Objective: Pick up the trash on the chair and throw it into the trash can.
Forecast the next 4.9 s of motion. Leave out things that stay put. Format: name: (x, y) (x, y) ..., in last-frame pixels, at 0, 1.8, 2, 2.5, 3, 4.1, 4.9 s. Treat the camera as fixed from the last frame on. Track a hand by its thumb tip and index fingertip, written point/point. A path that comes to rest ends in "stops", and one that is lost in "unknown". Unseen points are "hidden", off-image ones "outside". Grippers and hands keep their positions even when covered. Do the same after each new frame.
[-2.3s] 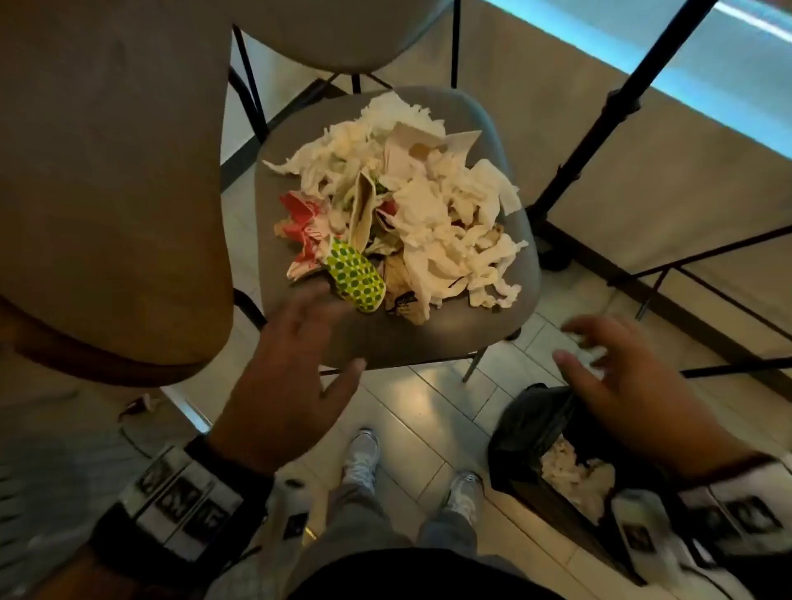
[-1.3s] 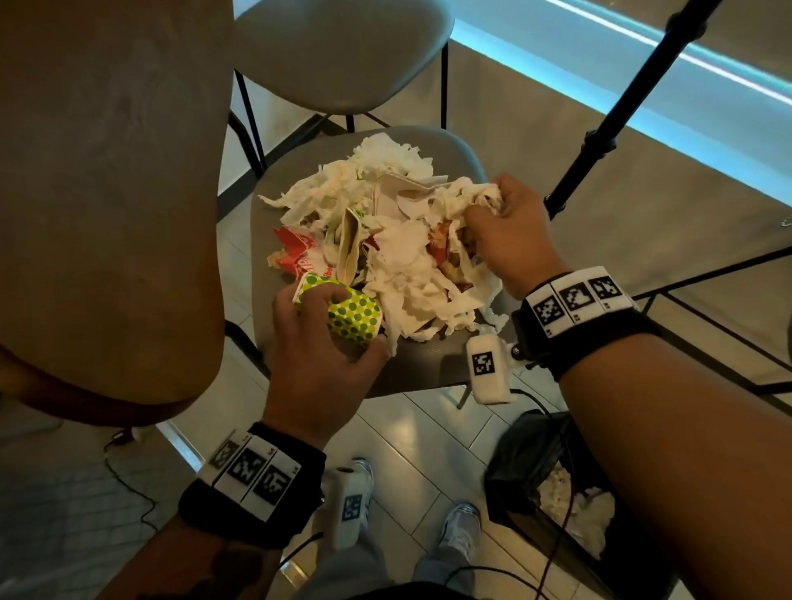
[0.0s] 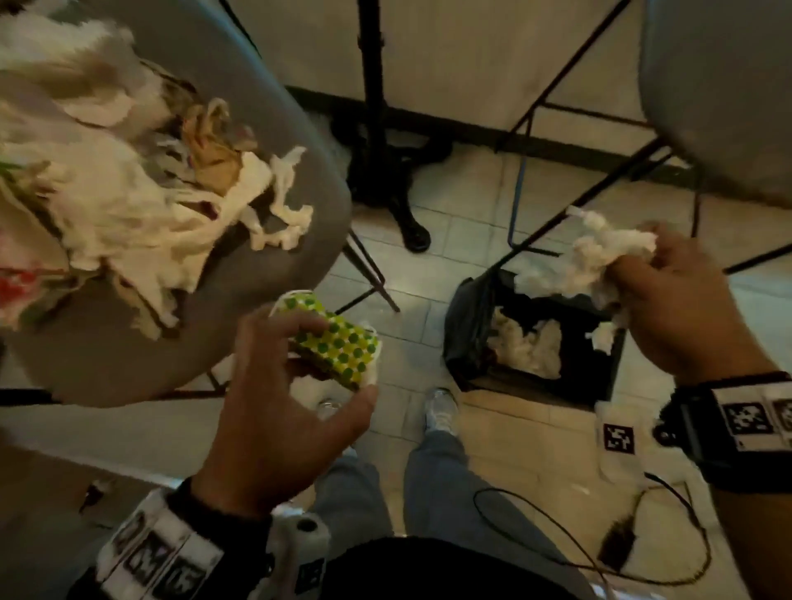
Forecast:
green dotted paper cup: (332, 339) (517, 324) stops
large white napkin with brown wrapper: (130, 216) (130, 216) (130, 216) (130, 216) (130, 216) (168, 206) (188, 223)

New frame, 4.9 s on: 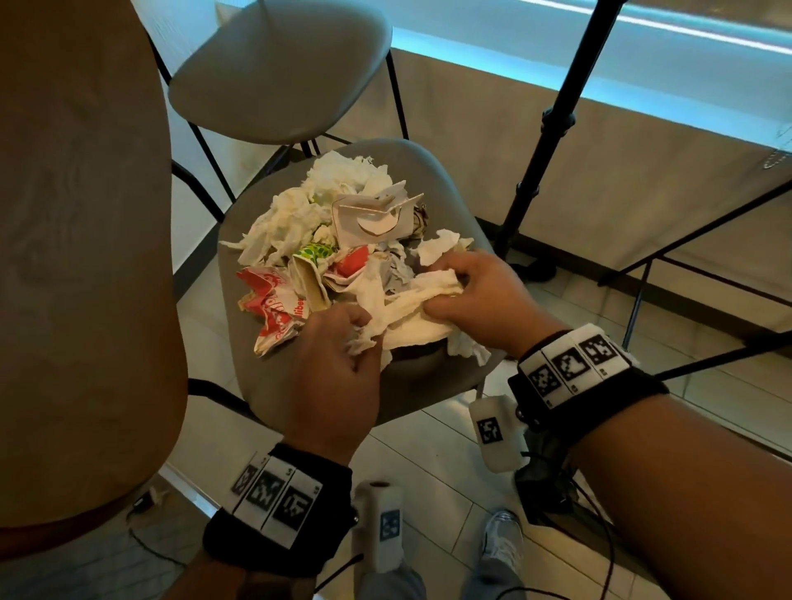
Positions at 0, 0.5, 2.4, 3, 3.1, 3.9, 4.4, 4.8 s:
large white napkin with brown wrapper: (408, 309) (584, 377) (618, 474) (618, 474) (618, 474) hidden hidden hidden
left hand: (381, 328)/(371, 316) (578, 388)/(572, 382) unknown
right hand: (421, 302)/(424, 279) (615, 377)/(619, 362) unknown

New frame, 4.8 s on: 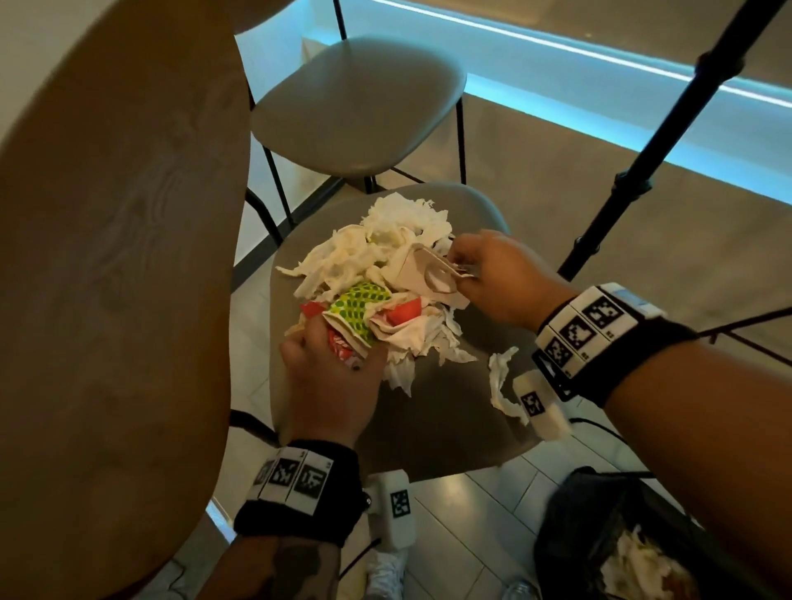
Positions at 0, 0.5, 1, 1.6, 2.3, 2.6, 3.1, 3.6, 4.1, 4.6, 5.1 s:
flattened green dotted cup with red wrapper: (348, 318) (343, 314) (343, 306) (674, 543) (669, 573) stops
cardboard piece with round cutout: (433, 275) (441, 266) (489, 267) outside hidden hidden hidden hidden hidden hidden hidden
red packet with white napkin: (408, 320) (408, 320) (408, 320) (408, 320) (408, 320) (408, 320) (408, 320) (416, 328) (419, 316) (637, 388) outside
twisted white tissue strip: (501, 386) (501, 386) (501, 386) (501, 386) (501, 386) (501, 386) (501, 386) (475, 375) (522, 405) (680, 482) outside
left hand: (386, 341)/(326, 310) (349, 333)/(325, 321) (360, 336)/(342, 329) (735, 582)/(731, 561) outside/(664, 542) (658, 586)/(649, 561) (467, 430)/(452, 382) (437, 349)/(408, 297) (454, 331)/(418, 285) (696, 443)/(657, 360) outside
right hand: (455, 276)/(446, 271) (460, 273)/(460, 269) (514, 283)/(516, 276) outside outside outside (509, 408)/(519, 351) (473, 389)/(463, 374) (515, 369)/(511, 369) (697, 448)/(691, 440) outside

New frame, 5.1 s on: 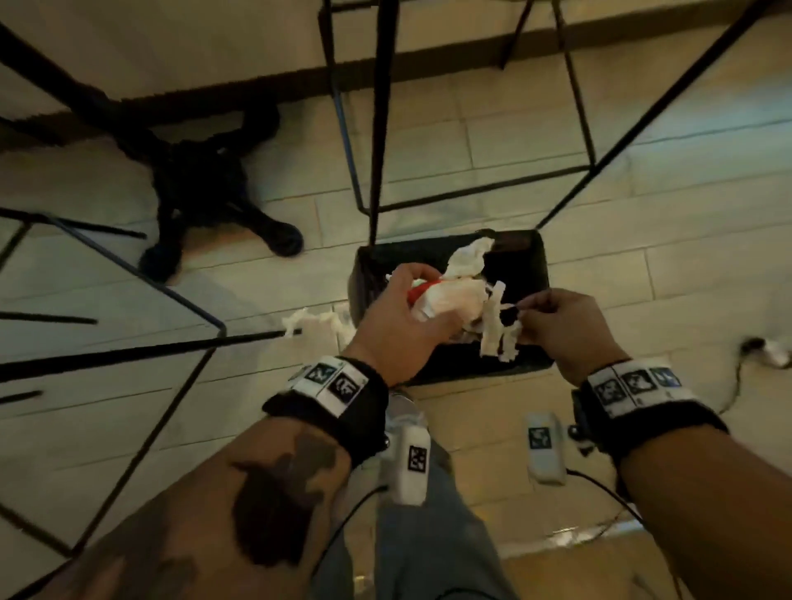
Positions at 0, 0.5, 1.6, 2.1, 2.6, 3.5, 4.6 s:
red packet with white napkin: (445, 298) (427, 320) hidden (376, 331) hidden hidden hidden
twisted white tissue strip: (511, 336) (475, 327) hidden hidden hidden hidden hidden
flat torn white napkin: outside outside outside outside outside outside (369, 333)
brown paper ball with white tissue: outside outside outside outside outside outside (469, 311)
left hand: (466, 310)/(445, 275) (452, 320)/(413, 294) unknown
right hand: (522, 315)/(518, 313) (491, 326)/(502, 312) unknown

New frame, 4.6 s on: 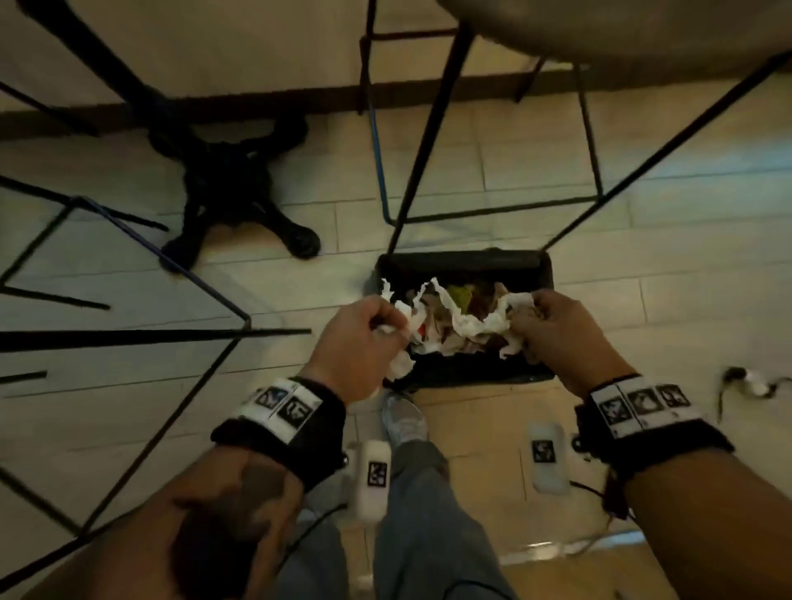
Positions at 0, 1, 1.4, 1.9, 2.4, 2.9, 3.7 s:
left hand: (407, 330)/(403, 327) (273, 482)/(272, 449) unknown
right hand: (509, 318)/(507, 313) (367, 340)/(364, 332) unknown

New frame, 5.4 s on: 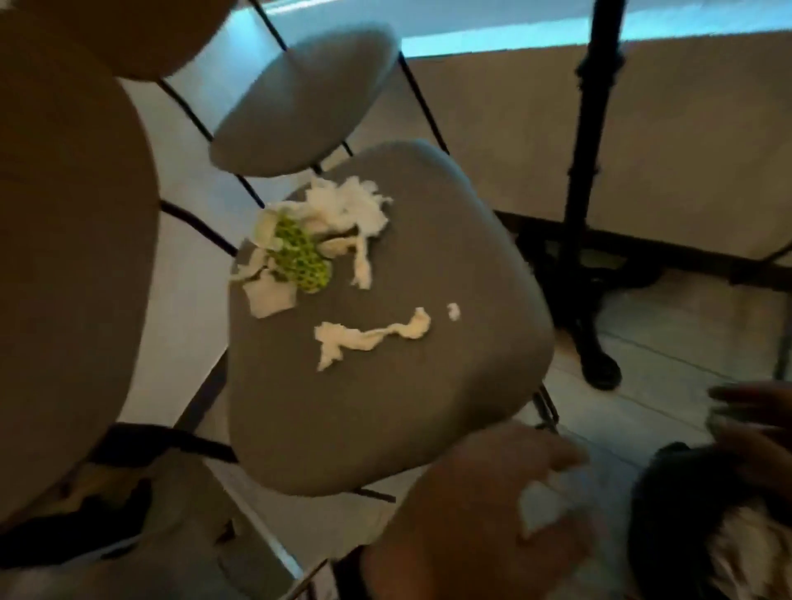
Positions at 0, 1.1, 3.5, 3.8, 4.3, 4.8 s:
ragged white tissue: (350, 209) (376, 217) hidden hidden hidden hidden
crushed green dotted paper cup: (299, 255) (299, 255) (299, 255) (299, 255) (304, 254) (358, 207)
square white tissue piece: (270, 296) (270, 296) (270, 296) (270, 296) (282, 262) (305, 266)
left hand: (609, 519)/(601, 450) (330, 349)/(339, 317) (247, 501)/(260, 427) (285, 332)/(221, 282) (291, 265)/(254, 227) (267, 260)/(279, 251)
right hand: (691, 428)/(684, 391) (369, 224)/(370, 228) (520, 446)/(529, 388) (317, 289)/(339, 200) (281, 251)/(284, 226) (335, 207)/(338, 186)

